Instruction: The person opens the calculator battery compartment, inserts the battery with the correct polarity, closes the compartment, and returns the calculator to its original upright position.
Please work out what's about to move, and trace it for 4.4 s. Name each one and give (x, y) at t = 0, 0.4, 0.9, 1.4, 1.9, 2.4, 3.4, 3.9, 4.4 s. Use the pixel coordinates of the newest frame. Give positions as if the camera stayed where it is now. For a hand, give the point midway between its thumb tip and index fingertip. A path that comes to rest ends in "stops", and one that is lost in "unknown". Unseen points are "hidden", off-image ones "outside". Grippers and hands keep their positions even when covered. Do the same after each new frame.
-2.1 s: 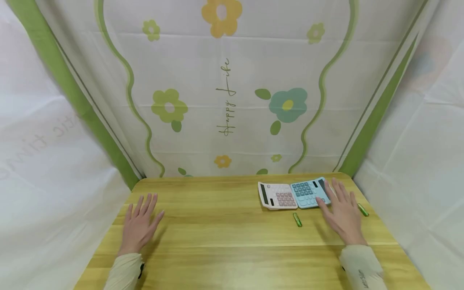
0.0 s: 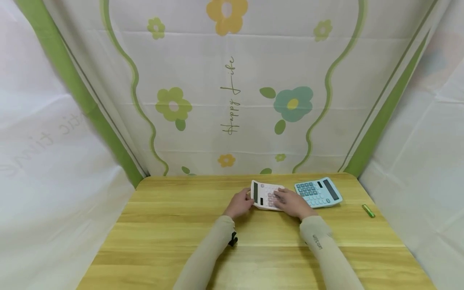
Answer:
pink calculator: (269, 196) (257, 199) (249, 204) (252, 210) (252, 214) (252, 218) (251, 226) stops
left hand: (253, 196) (239, 194) (234, 195) (234, 198) (237, 209) (237, 220) (237, 226) stops
right hand: (275, 199) (266, 202) (263, 205) (264, 207) (264, 213) (264, 219) (263, 230) stops

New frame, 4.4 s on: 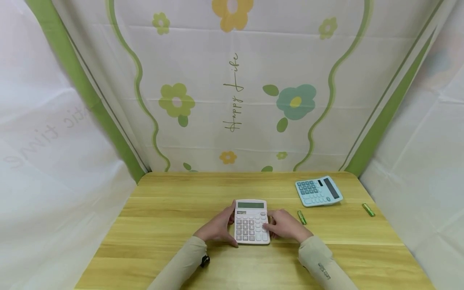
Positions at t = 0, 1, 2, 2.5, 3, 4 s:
left hand: (237, 224) (239, 222) (243, 220) (245, 219) (248, 217) (253, 215)

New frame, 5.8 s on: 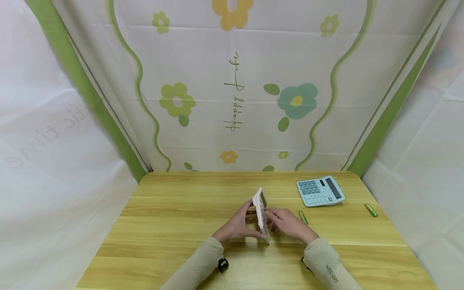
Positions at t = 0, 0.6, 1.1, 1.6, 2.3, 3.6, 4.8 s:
right hand: (265, 214) (260, 209) (260, 208) (264, 207) (268, 203) (269, 208) (274, 205)

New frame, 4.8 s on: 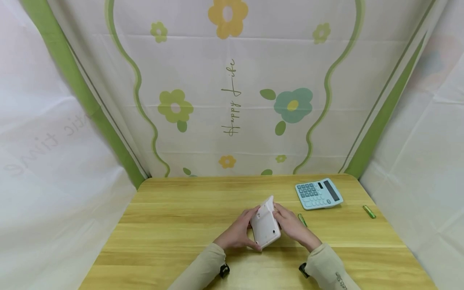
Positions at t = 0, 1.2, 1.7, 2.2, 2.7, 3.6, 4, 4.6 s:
left hand: (262, 229) (258, 231) (256, 231) (254, 231) stops
right hand: (273, 208) (275, 210) (276, 213) (276, 216) (275, 219) (275, 222) (274, 222) (261, 220)

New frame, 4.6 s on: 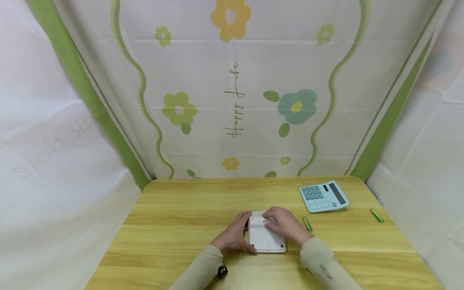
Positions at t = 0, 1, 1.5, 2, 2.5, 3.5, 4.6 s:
small pale pink battery cover: (262, 217) (261, 216) (261, 215) (260, 213) (259, 213) (275, 204) (287, 206)
right hand: (265, 223) (266, 224) (265, 221) (263, 221) (263, 222) (274, 207) (289, 205)

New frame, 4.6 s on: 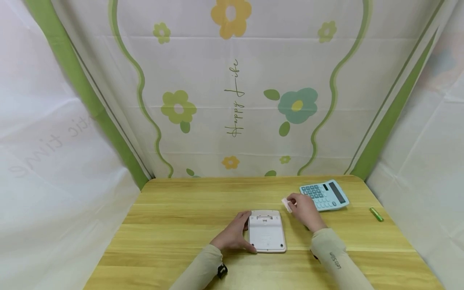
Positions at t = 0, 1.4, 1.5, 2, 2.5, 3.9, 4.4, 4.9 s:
green battery: (307, 223) (307, 223) (307, 223) (307, 223) (305, 218) (289, 203) stops
right hand: (289, 204) (292, 212) (292, 212) (303, 213) (305, 221) (288, 206) (288, 201) (288, 199)

